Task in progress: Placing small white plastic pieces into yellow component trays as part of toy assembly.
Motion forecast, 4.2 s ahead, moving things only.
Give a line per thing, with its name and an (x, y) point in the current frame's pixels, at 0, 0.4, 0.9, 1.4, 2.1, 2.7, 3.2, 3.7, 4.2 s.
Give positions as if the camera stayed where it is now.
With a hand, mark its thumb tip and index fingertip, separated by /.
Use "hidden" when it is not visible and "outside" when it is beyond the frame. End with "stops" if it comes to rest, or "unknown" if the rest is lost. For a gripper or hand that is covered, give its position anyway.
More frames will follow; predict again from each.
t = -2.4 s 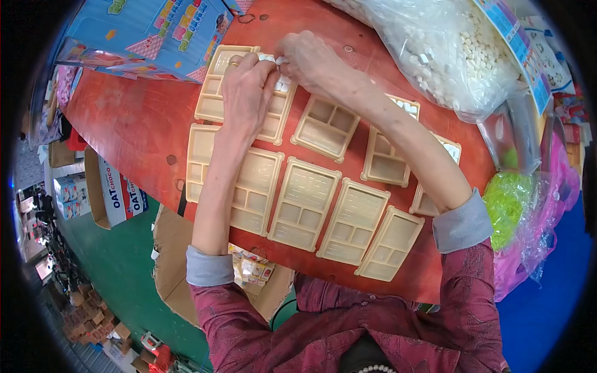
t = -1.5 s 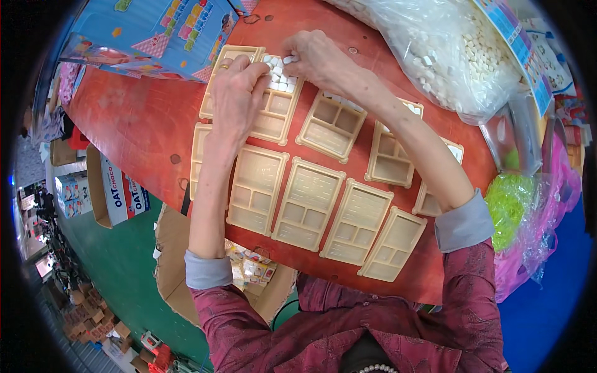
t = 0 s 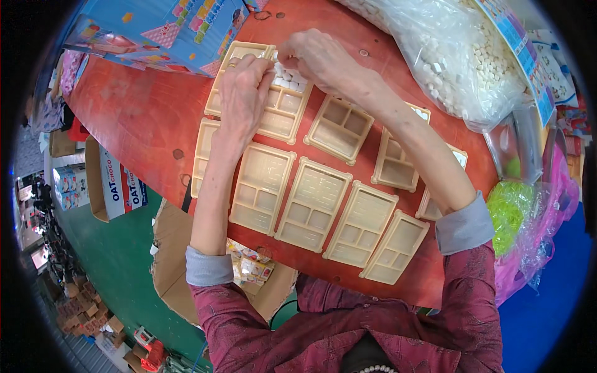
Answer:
clear plastic bag of white pieces: (452, 56) (452, 56) (452, 56) (452, 56) (452, 56) (452, 56) (452, 56) (452, 56) (441, 32)
yellow compartment tray: (219, 79) (219, 79) (219, 79) (219, 79) (219, 79) (219, 79) (245, 87) (252, 68) (260, 73)
handful of small white pieces: (280, 58) (279, 57) hidden hidden (281, 61) (239, 44) (238, 61) (260, 55) (260, 55)
left hand: (270, 73)/(269, 66) (270, 72)/(269, 63) (274, 63)/(275, 53) (272, 60)/(271, 52) (270, 66)/(269, 57) (231, 69)/(233, 54) (242, 84)/(233, 67) (243, 81)/(237, 64) (334, 66)/(342, 47)
right hand: (289, 60)/(287, 56) (285, 62)/(291, 56) (288, 59)/(287, 51) (292, 59)/(297, 52) (289, 73)/(290, 66) (229, 41)/(232, 34) (237, 56)/(228, 49) outside (425, 67)/(427, 55)

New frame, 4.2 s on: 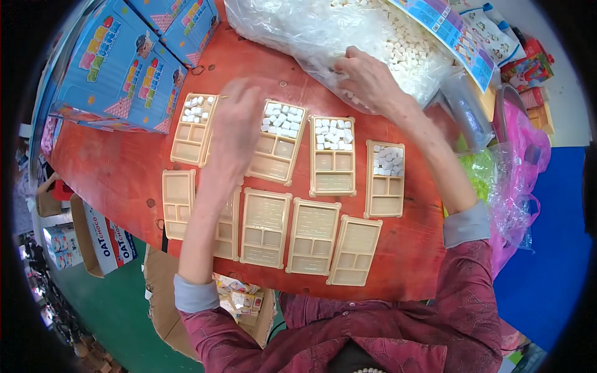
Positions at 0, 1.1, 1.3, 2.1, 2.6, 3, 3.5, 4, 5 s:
clear plastic bag of white pieces: (350, 39) (344, 33) (343, 27) (344, 38) (333, 30) (328, 30) (344, 31) (349, 33) (346, 39)
left hand: (250, 106)/(252, 88) (330, 89)/(334, 83) (360, 70)/(368, 59) (327, 27)/(327, 26) (277, 18)/(277, 22) (275, 20)/(273, 24) (274, 15)/(279, 17) outside outside
right hand: (339, 78)/(338, 67) (376, 101)/(371, 96) (377, 104)/(374, 100) (397, 38)/(399, 40) (393, 31)/(388, 33) (370, 55)/(373, 54) outside outside (418, 23)/(415, 21)

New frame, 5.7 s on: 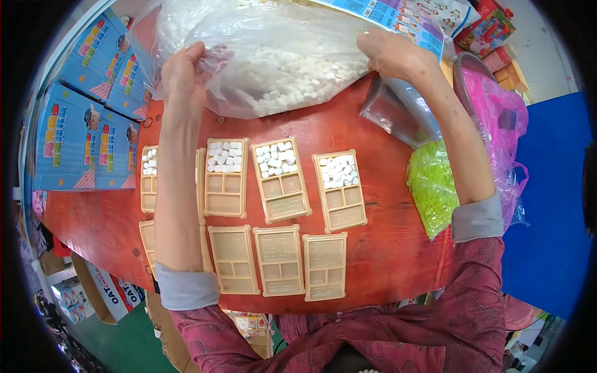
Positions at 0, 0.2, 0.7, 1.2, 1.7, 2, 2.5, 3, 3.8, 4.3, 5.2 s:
clear plastic bag of white pieces: (266, 56) (273, 52) (276, 49) (264, 54) (277, 59) (277, 60) (280, 62) (268, 54) stops
left hand: (200, 42)/(206, 40) (203, 44)/(210, 43) (248, 115)/(237, 124) (254, 129)/(249, 130) (289, 165)/(296, 167) (294, 152)/(297, 154) (284, 134)/(283, 137) (264, 100)/(262, 102) (269, 102)/(264, 107) (270, 105)/(266, 109) (276, 102)/(275, 99)
right hand: (378, 55)/(371, 52) (376, 31)/(381, 29) outside (393, 60)/(396, 62) (359, 32)/(362, 30) (362, 39)/(365, 35) (385, 36)/(391, 38) (356, 34)/(357, 36) (352, 32)/(350, 31) (327, 56)/(326, 55) (269, 45)/(276, 25)

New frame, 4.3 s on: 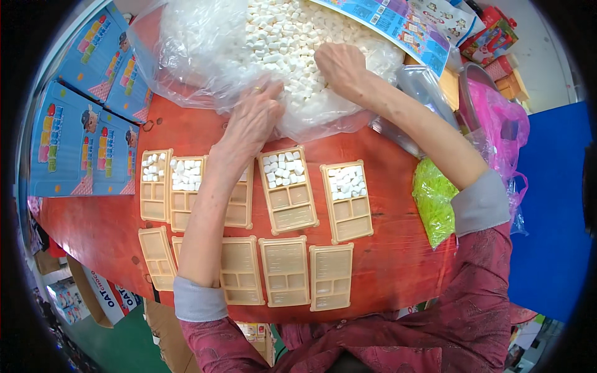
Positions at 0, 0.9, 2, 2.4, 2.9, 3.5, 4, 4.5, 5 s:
clear plastic bag of white pieces: (275, 58) (276, 57) (280, 52) (276, 57) (275, 72) stops
handful of small white pieces: hidden hidden (321, 42) (338, 35) (271, 84) (167, 135) (158, 150) (151, 136) (151, 134)
left hand: (278, 112)/(273, 115) (283, 109)/(282, 106) (288, 105)/(288, 56) (288, 102)/(290, 66) (181, 213)/(167, 193) (185, 188)/(161, 166) (185, 189)/(159, 169) stops
right hand: (335, 63)/(334, 62) (277, 49)/(285, 29) (307, 29)/(311, 38) (327, 11)/(326, 24) (243, 49)/(244, 72) (150, 121)/(155, 129) (155, 157)/(160, 147) (137, 147)/(144, 145) (136, 142)/(144, 140)

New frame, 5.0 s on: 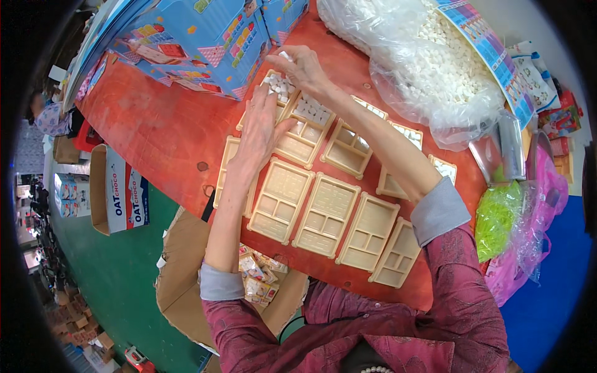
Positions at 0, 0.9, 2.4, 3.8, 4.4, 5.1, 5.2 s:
handful of small white pieces: (285, 58) (299, 66) (292, 75) hidden hidden (308, 73) (309, 70)
left hand: (290, 122)/(276, 95) (294, 117)/(281, 83) (294, 120)/(281, 88) (297, 112)/(291, 83) (292, 112)/(278, 82) (302, 106)/(295, 76) (302, 107)/(294, 77)
right hand: (267, 56)/(272, 60) (287, 72)/(289, 73) (288, 75)/(299, 72) (282, 67)/(290, 63) (293, 84)/(296, 75) (302, 79)/(303, 69) (303, 75)/(307, 68)

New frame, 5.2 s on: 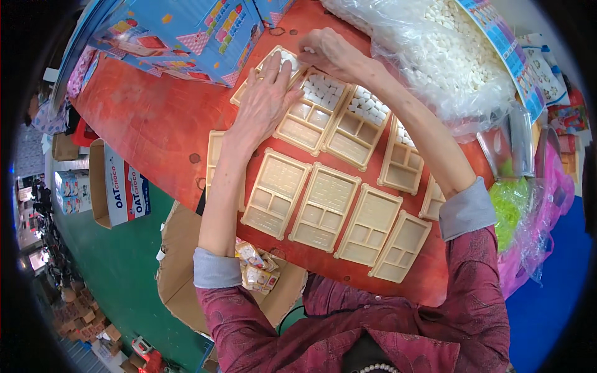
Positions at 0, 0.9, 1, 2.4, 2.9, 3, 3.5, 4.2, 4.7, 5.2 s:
handful of small white pieces: (306, 51) (318, 46) (319, 46) (327, 57) (328, 57) (325, 57) (320, 46) (311, 49) (304, 52) (309, 54)
left hand: (298, 91)/(289, 60) (300, 58)/(299, 52) (292, 56)/(289, 50) (263, 57)/(262, 54) (290, 72)/(280, 50) (304, 86)/(287, 52) (300, 91)/(283, 54) stops
right hand: (300, 57)/(304, 50) (307, 50)/(312, 47) (307, 52)/(312, 50) (312, 66)/(317, 67) (310, 64)/(318, 71) (308, 64)/(315, 71) (304, 52)/(311, 55) (296, 59)/(295, 51) (300, 58)/(302, 53) (305, 58)/(302, 52)

